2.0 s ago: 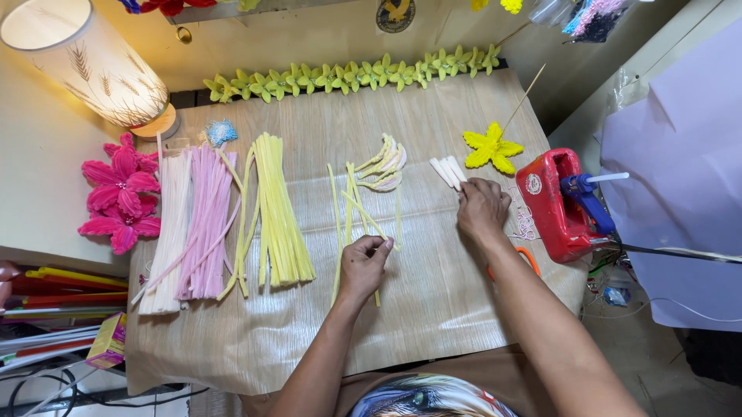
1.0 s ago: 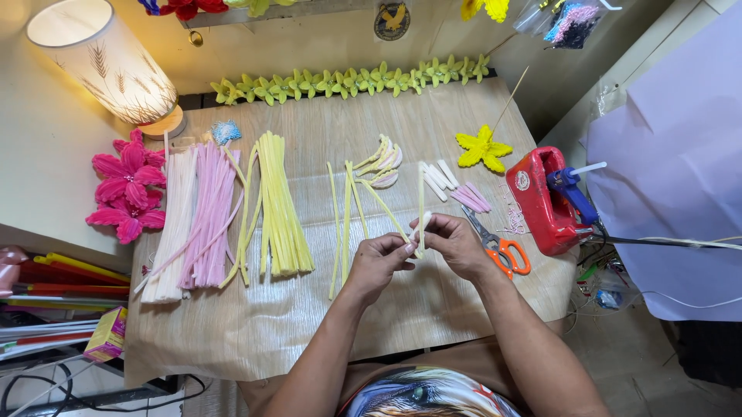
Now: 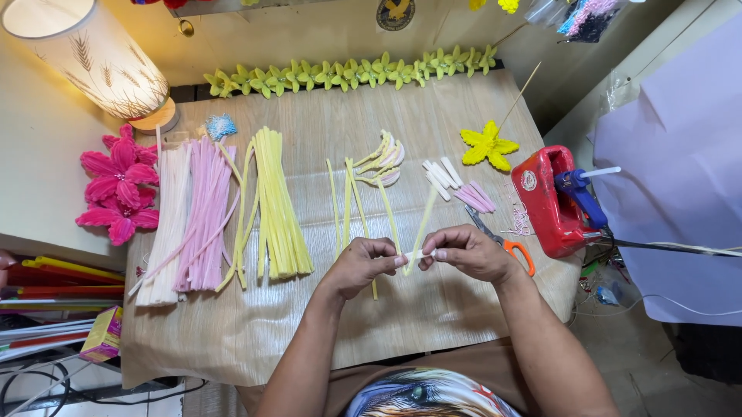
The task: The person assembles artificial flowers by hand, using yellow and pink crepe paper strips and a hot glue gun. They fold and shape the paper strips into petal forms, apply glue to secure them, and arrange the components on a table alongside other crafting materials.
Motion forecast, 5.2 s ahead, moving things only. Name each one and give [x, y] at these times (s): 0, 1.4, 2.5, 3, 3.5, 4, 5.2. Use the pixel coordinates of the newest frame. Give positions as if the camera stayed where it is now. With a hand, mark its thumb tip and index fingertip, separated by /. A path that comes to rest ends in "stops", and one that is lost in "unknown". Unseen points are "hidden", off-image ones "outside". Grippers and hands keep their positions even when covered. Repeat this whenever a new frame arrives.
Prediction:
folded yellow pipe cleaner: [401, 246] [395, 230] [401, 235] [384, 230] [379, 224] [441, 212] [413, 209]
left hand: [406, 262]/[398, 266] [404, 240]/[409, 238] [409, 241]/[416, 240] [409, 235]/[410, 236] [396, 231]/[395, 235] [413, 247]/[412, 248] [394, 238]/[389, 245]
right hand: [431, 256]/[424, 254] [412, 254]/[412, 250] [413, 248]/[413, 258] [413, 251]/[409, 255] [409, 272]/[409, 275] [428, 221]/[425, 239] [555, 210]/[559, 199]

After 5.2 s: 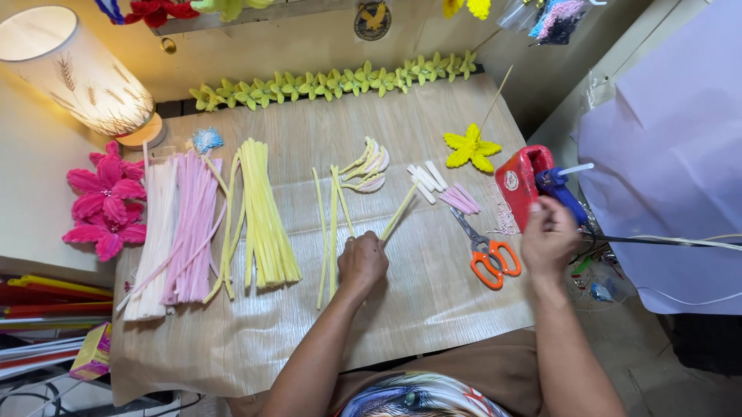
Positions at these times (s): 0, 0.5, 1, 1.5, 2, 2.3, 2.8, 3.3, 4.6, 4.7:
folded yellow pipe cleaner: [399, 213] [401, 219] [399, 218] [400, 218] [400, 218] [402, 218] [405, 227] stops
hot glue stick: [575, 169] [577, 170] [578, 169] [589, 167] [591, 152] [612, 152] [613, 148] [604, 166] [588, 159] [584, 159]
right hand: [536, 208]/[539, 198] [566, 177]/[563, 164] [565, 168]/[571, 177] [573, 161]/[579, 168] [585, 148]/[583, 154] [611, 148]/[605, 142] [617, 160]/[603, 138] [603, 162]/[596, 166] [575, 160]/[577, 164] [567, 158]/[577, 166]

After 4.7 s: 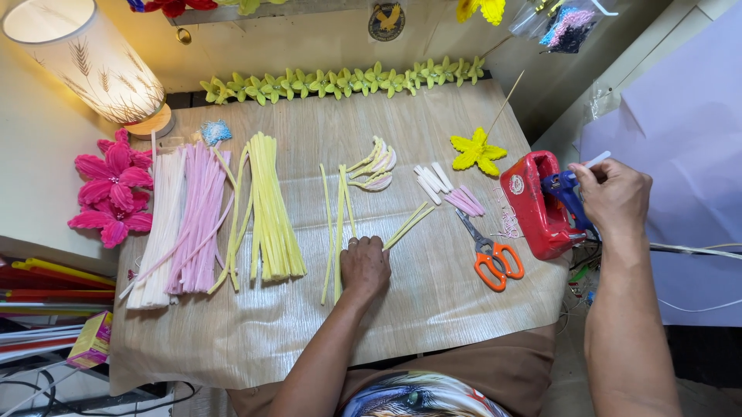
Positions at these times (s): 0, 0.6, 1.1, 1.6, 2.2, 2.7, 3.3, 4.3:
hot glue stick: [591, 163] [615, 159] [615, 169] [639, 181] [651, 185] [594, 193] [584, 192] [589, 185]
right hand: [573, 163]/[582, 171] [605, 154]/[603, 163] [590, 170]/[589, 166] [624, 174]/[617, 182] [633, 175]/[640, 168] [578, 179]/[581, 180] [569, 186]/[574, 177] [587, 176]/[589, 173]

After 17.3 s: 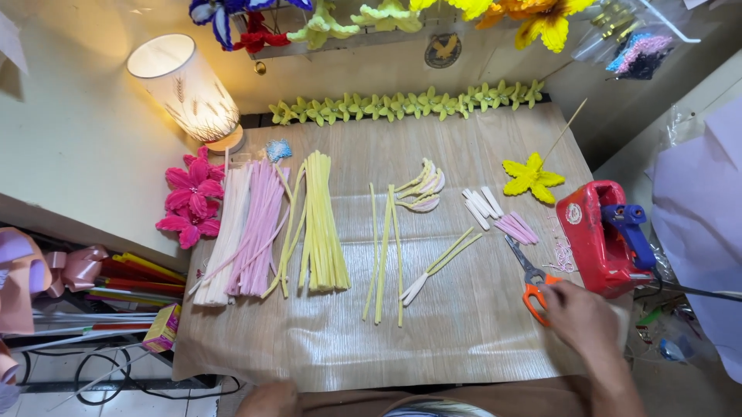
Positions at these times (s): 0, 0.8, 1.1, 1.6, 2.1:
folded yellow pipe cleaner: [452, 251] [456, 254] [473, 238] [446, 241] [421, 237]
short white pipe cleaner piece: [413, 290] [428, 280] [434, 276] [445, 296] [433, 280]
left hand: [296, 408]/[293, 410] [428, 279]/[419, 277] [436, 276]/[432, 273] [446, 277]/[452, 279] [430, 261]/[432, 264]
right hand: [546, 289]/[548, 292] [446, 289]/[444, 291] [441, 261]/[444, 272] [448, 268]/[454, 275] [530, 220]/[529, 218]

